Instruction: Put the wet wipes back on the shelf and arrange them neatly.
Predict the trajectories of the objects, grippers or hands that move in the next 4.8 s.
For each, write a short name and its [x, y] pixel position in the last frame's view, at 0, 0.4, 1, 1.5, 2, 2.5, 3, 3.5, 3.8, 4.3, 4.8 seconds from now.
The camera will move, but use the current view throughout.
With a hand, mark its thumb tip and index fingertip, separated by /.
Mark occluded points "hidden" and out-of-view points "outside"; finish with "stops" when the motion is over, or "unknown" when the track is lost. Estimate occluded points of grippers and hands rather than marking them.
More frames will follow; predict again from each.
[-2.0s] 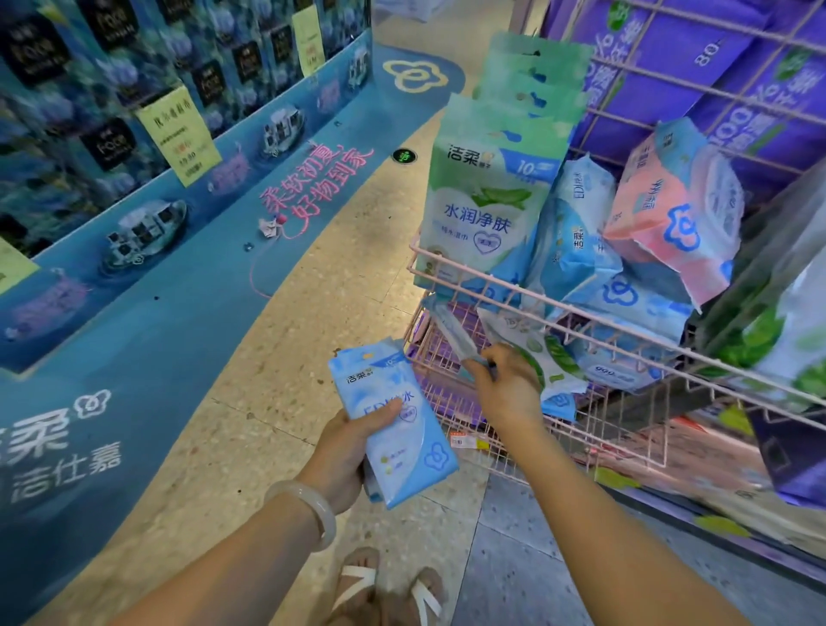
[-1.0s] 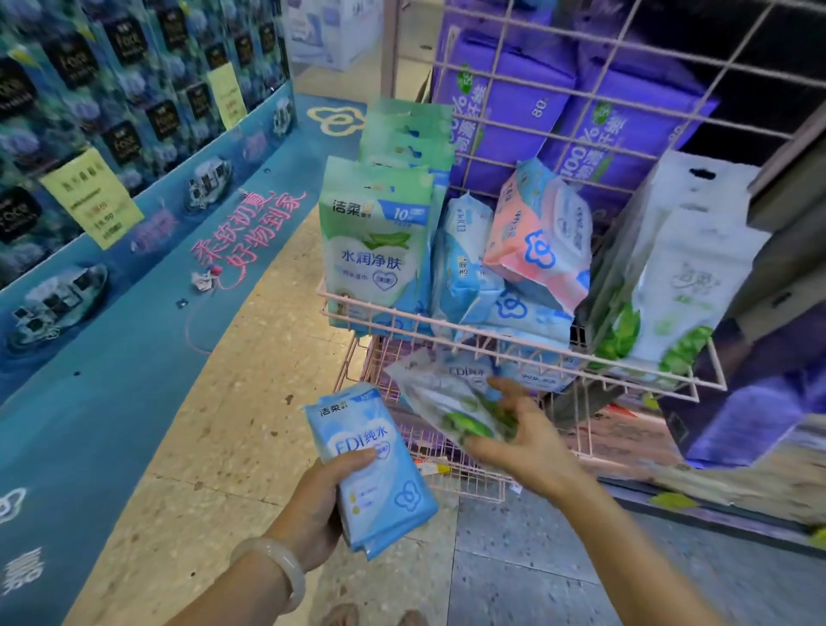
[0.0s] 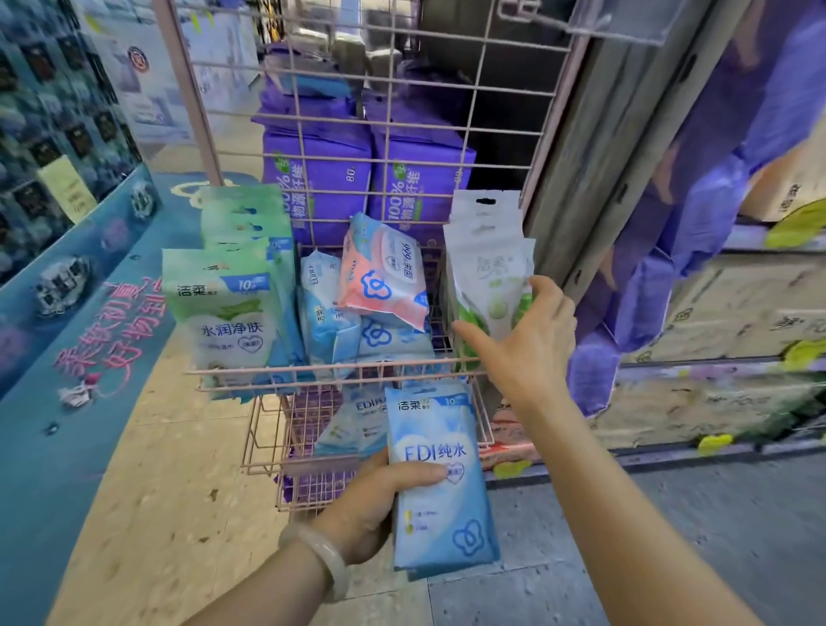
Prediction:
stack of flat blue EDI wipe packs: [440, 478] [427, 488] [315, 534] [271, 546] [325, 505] [280, 544] [294, 540] [313, 521] [304, 532] [354, 522] [405, 251]
pink and blue wipe pack: [385, 271] [385, 271] [401, 294] [308, 418] [278, 417] stops
thick blue EDI wipe pack: [327, 310] [327, 310] [327, 310] [327, 310] [323, 293] [400, 500] [333, 397] stops
thick blue EDI wipe pack: [394, 341] [394, 341] [394, 341] [394, 341] [394, 341] [394, 341] [394, 341] [379, 264] [413, 482] [456, 414] [456, 414]
left hand: [446, 486]/[452, 460] [432, 493]/[437, 467] [319, 535]/[325, 508] [271, 545]/[284, 520] [324, 498]/[333, 477] [285, 544]/[295, 514] [291, 525]/[306, 504] [309, 512]/[321, 496] [312, 522]/[322, 503] [360, 523]/[370, 501] [412, 246]/[393, 226]
right hand: [457, 322]/[530, 281] [454, 320]/[522, 285] [423, 322]/[392, 270] [285, 423]/[320, 401] [294, 323]/[348, 280] [419, 482]/[405, 468] [323, 363]/[329, 338] [383, 266]/[389, 253] [436, 488]/[409, 460] [396, 467]/[415, 423] [382, 288]/[420, 210]

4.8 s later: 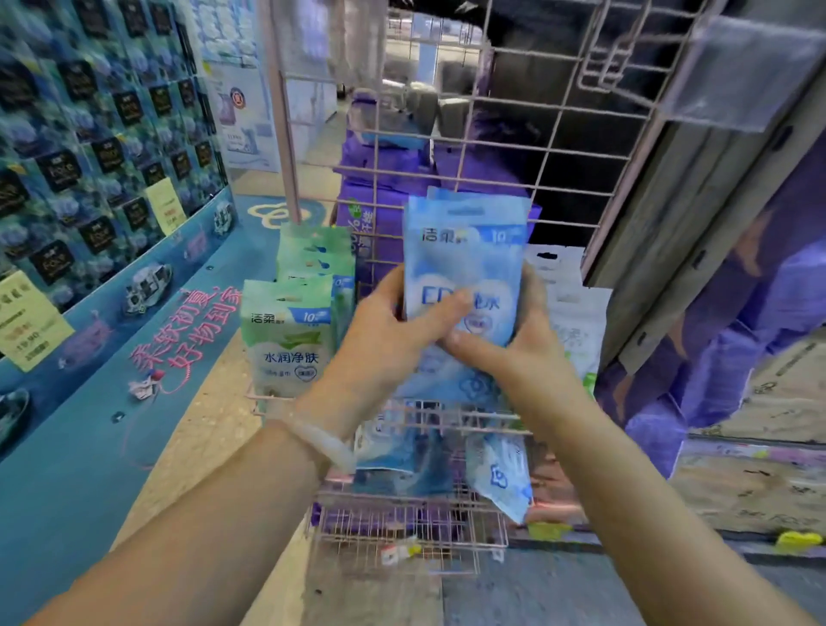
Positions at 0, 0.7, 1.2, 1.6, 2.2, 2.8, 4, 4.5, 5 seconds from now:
stack of flat blue EDI wipe packs: [462, 299] [429, 328] [426, 348] [426, 348] [426, 348] [426, 348] [426, 348] [426, 348] hidden
thick blue EDI wipe pack: [385, 439] [385, 439] [389, 434] [335, 439] [313, 445] [313, 445] hidden hidden hidden
flat blue EDI wipe pack: [423, 467] [423, 467] [409, 460] [402, 457] [404, 494] [291, 541] [360, 515] [413, 386] hidden
flat blue EDI wipe pack: hidden hidden hidden hidden hidden [396, 460] [442, 527] [420, 504] [426, 328]
left hand: [473, 303]/[455, 281] [430, 346]/[409, 306] [419, 458]/[363, 421] [357, 457]/[318, 432] [364, 498]/[366, 490] [293, 549]/[295, 527] [353, 499]/[359, 496] [402, 501]/[402, 462] [445, 323]/[425, 312]
right hand: [438, 340]/[482, 265] [440, 341]/[459, 295] [403, 484]/[434, 448] [425, 460]/[437, 452] [411, 535]/[411, 523] [393, 453]/[415, 446] [456, 525]/[448, 506] [424, 512]/[437, 447] [443, 335]/[453, 292]

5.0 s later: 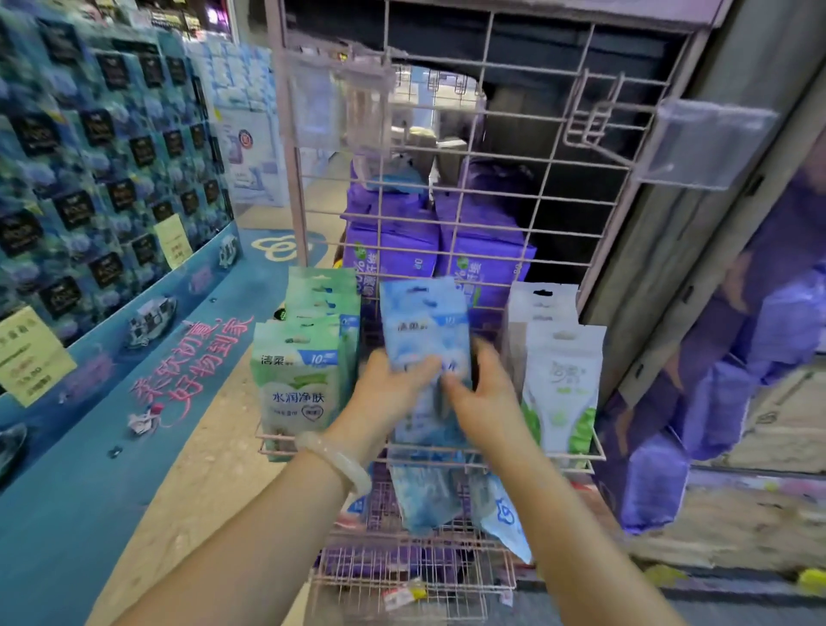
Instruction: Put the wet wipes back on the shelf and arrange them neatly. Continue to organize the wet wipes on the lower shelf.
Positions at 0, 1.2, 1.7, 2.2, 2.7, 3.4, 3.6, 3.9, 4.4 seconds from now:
flat blue EDI wipe pack: [429, 364] [437, 376] [442, 382] [435, 391] stops
left hand: [446, 360]/[427, 348] [454, 400]/[438, 337] [447, 379]/[405, 322] [317, 360]/[315, 351] [326, 383]/[299, 336] [459, 392]/[464, 353] [592, 413]/[564, 362] [583, 403]/[542, 332] [587, 417]/[505, 326]
right hand: [445, 371]/[454, 329] [417, 351]/[441, 330] [428, 339]/[478, 313] [291, 391]/[325, 357] [295, 411]/[337, 346] [530, 360]/[556, 333] [610, 334]/[586, 344] [571, 320]/[551, 329] [660, 354]/[637, 364]

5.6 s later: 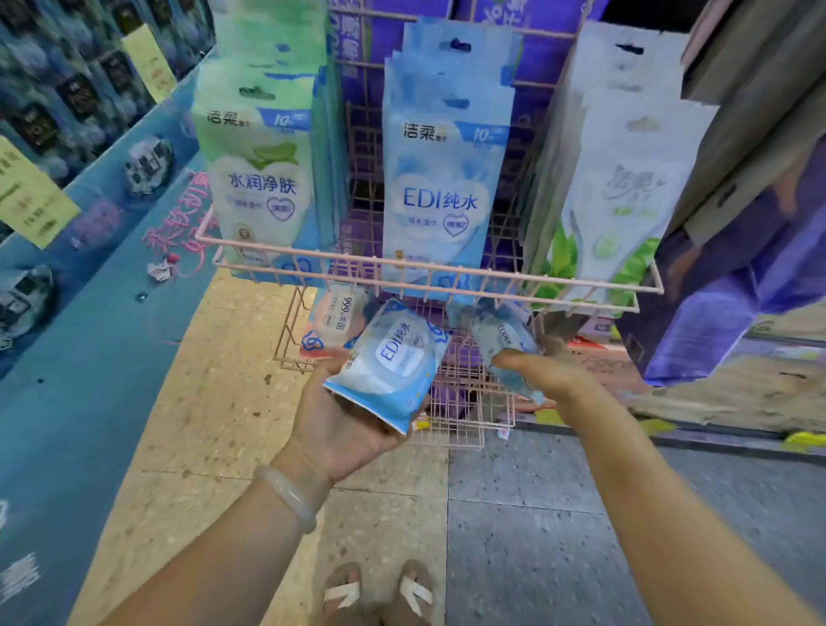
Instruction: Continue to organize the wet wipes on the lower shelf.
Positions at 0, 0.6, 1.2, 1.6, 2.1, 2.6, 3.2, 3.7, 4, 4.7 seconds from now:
thick blue EDI wipe pack: [390, 364] [307, 425] [279, 427] [295, 413] [309, 406] [286, 414] [274, 423] [284, 423] [294, 419] [321, 431]
thick blue EDI wipe pack: [503, 346] [392, 302] [390, 305] stops
blue and pink 99.9% wipe pack: hidden [500, 308] [500, 308] [500, 308] [477, 311] [465, 321] [326, 309] [335, 320] [473, 314] [460, 314]
left hand: [371, 352]/[409, 340] [285, 421]/[328, 398] [255, 426]/[304, 403] [269, 413]/[319, 395] [282, 403]/[329, 390] [257, 413]/[311, 399] [244, 420]/[298, 409] [254, 423]/[308, 414] [266, 417]/[319, 403] [297, 428]/[347, 419]
right hand: [491, 356]/[518, 338] [420, 341]/[426, 295] [345, 328]/[364, 326] [422, 338]/[445, 330] [479, 335]/[499, 278] [449, 325]/[471, 304] [331, 319]/[367, 288] [347, 335]/[359, 312] [485, 333]/[488, 311] [454, 310]/[475, 297]

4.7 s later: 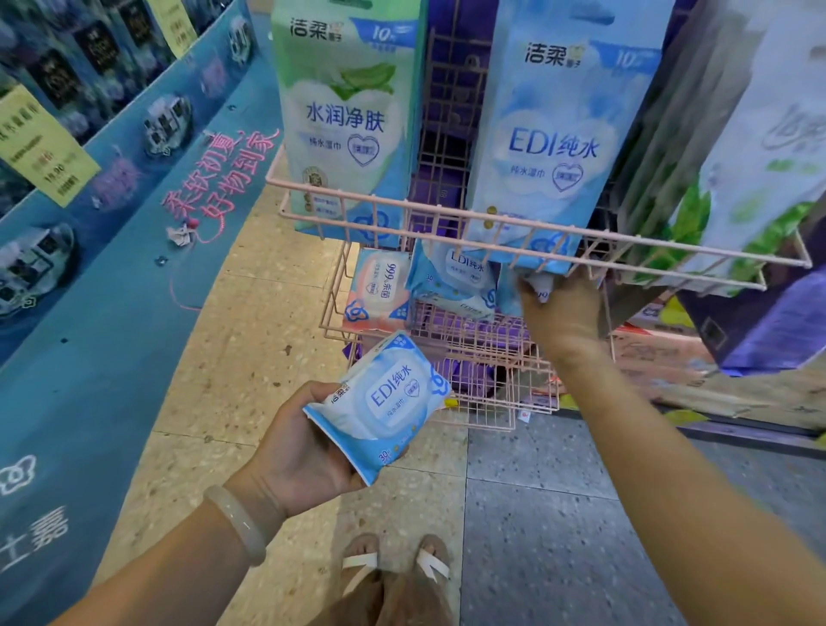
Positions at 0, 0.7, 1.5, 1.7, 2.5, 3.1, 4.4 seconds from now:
pink and blue wipe pack: [379, 289] [369, 282] [371, 279] [400, 280] [543, 311] [534, 328] [538, 324]
thick blue EDI wipe pack: [379, 405] [320, 412] [314, 409] [329, 407] [361, 392] [385, 386] [350, 405]
thick blue EDI wipe pack: [456, 275] [456, 275] [456, 275] [456, 275] [456, 275] [456, 275] [410, 269]
left hand: [356, 400]/[404, 393] [288, 413]/[340, 398] [283, 409]/[336, 391] [298, 404]/[350, 391] [336, 387]/[383, 375] [364, 383]/[410, 374] [316, 399]/[367, 390]
right hand: [517, 283]/[538, 271] [347, 307]/[412, 259] [365, 256]/[385, 263] [416, 270]/[418, 272] [523, 340]/[546, 307] [515, 308]/[525, 302] [429, 298]/[444, 235]

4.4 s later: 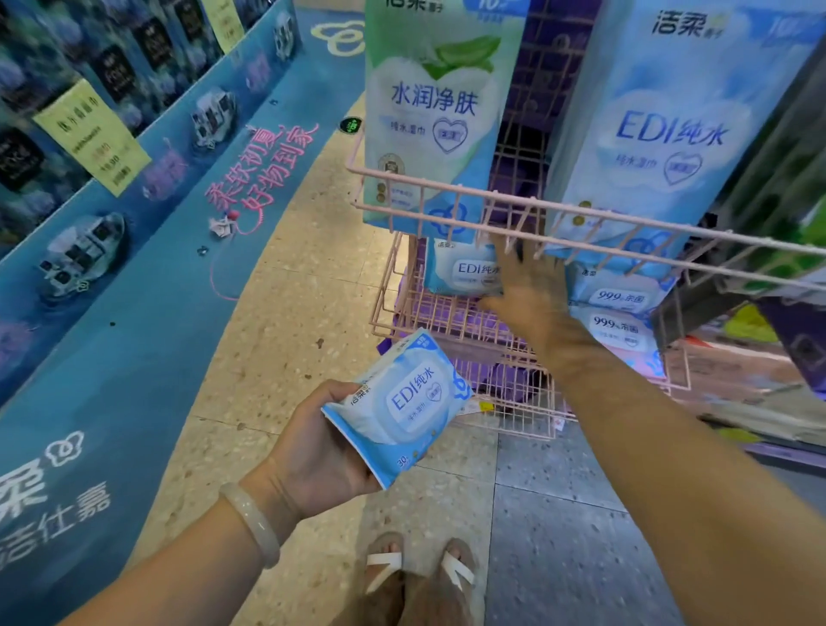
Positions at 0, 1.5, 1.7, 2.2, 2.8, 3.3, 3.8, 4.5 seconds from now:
pink and blue wipe pack: [617, 339] [617, 339] [617, 339] [617, 339] [617, 339] [617, 336] [597, 333] [608, 341]
thick blue EDI wipe pack: [400, 407] [475, 312] [471, 312] [459, 312] [445, 306] [445, 306] [472, 311] [462, 307]
thick blue EDI wipe pack: [465, 267] [478, 253] [475, 258] [467, 261] stops
left hand: [370, 399]/[419, 393] [450, 268]/[464, 270] [447, 285]/[459, 265] [458, 299]/[454, 261] [505, 303]/[514, 264] [556, 299]/[558, 304] [484, 314]/[474, 272] [447, 346]/[443, 294]
right hand: [481, 298]/[501, 233] [487, 284]/[495, 279] [477, 296]/[498, 263] [488, 252]/[506, 260] [650, 293]/[659, 286] [629, 289]/[631, 291] [576, 343]/[606, 315] [463, 330]/[501, 314]

